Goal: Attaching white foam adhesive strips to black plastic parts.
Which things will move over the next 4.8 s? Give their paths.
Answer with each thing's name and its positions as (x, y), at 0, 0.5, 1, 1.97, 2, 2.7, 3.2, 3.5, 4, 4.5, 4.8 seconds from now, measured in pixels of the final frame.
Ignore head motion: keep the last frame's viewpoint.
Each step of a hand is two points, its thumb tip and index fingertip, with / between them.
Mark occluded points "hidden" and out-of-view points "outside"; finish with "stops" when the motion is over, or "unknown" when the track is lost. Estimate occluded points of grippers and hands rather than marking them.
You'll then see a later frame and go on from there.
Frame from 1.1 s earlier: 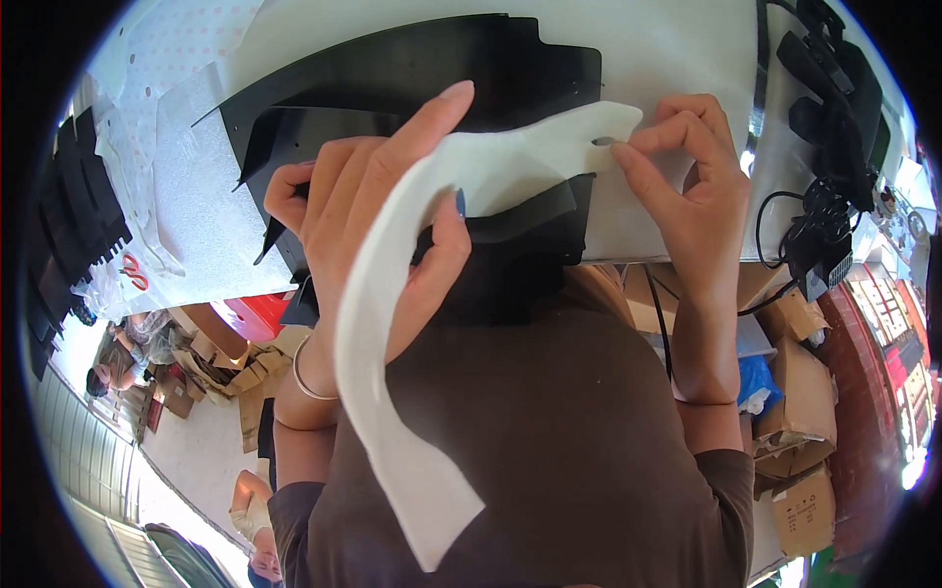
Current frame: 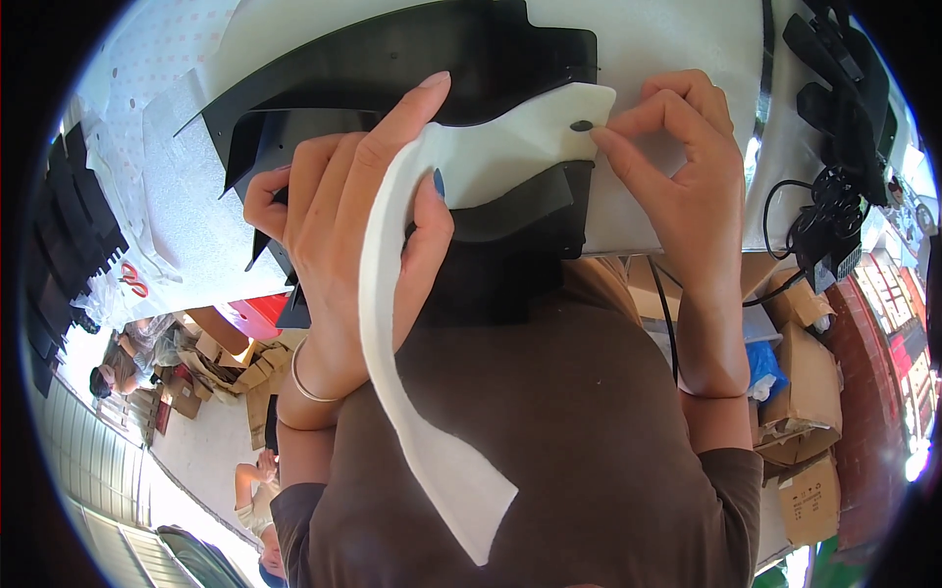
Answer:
white curved foam adhesive strip: (389, 206) (377, 202) (376, 201) (371, 199) (371, 200) (379, 196) (384, 187) (370, 186) (394, 176) (405, 181) (428, 175)
left hand: (417, 195)/(440, 98) (413, 186)/(432, 100) (417, 186)/(429, 99) (421, 183)/(434, 98) (422, 183)/(435, 98) (415, 185)/(422, 91) (413, 186)/(418, 94) (412, 184)/(415, 86) (405, 175)/(388, 72) (410, 190)/(350, 81) (412, 184)/(376, 92)
right hand: (610, 144)/(625, 134) (605, 142)/(620, 131) (602, 132)/(623, 119) (602, 98)/(621, 90) (601, 96)/(620, 88) (630, 202)/(610, 160) (621, 188)/(618, 132) (603, 216)/(601, 153) (591, 152)/(576, 128) (593, 141)/(559, 122) (549, 196)/(532, 140)

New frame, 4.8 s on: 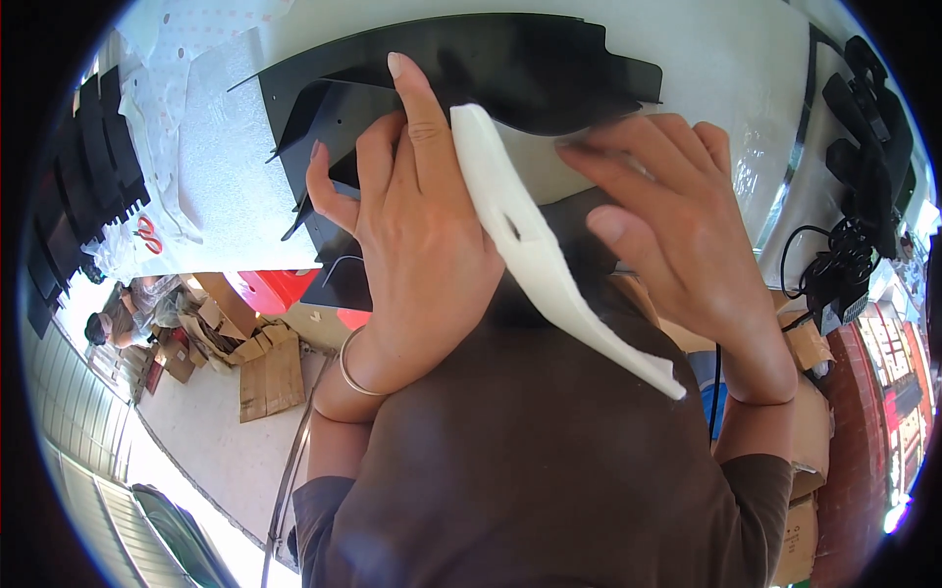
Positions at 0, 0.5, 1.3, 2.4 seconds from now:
white curved foam adhesive strip: (489, 173) (371, 160) (371, 126) (361, 118)
left hand: (468, 180)/(449, 84) (427, 328)/(242, 224) (255, 157)/(236, 158) (307, 170)/(285, 169)
right hand: (603, 213)/(591, 157) (557, 245)/(561, 172) (542, 200)/(513, 156) (394, 172)/(369, 139)

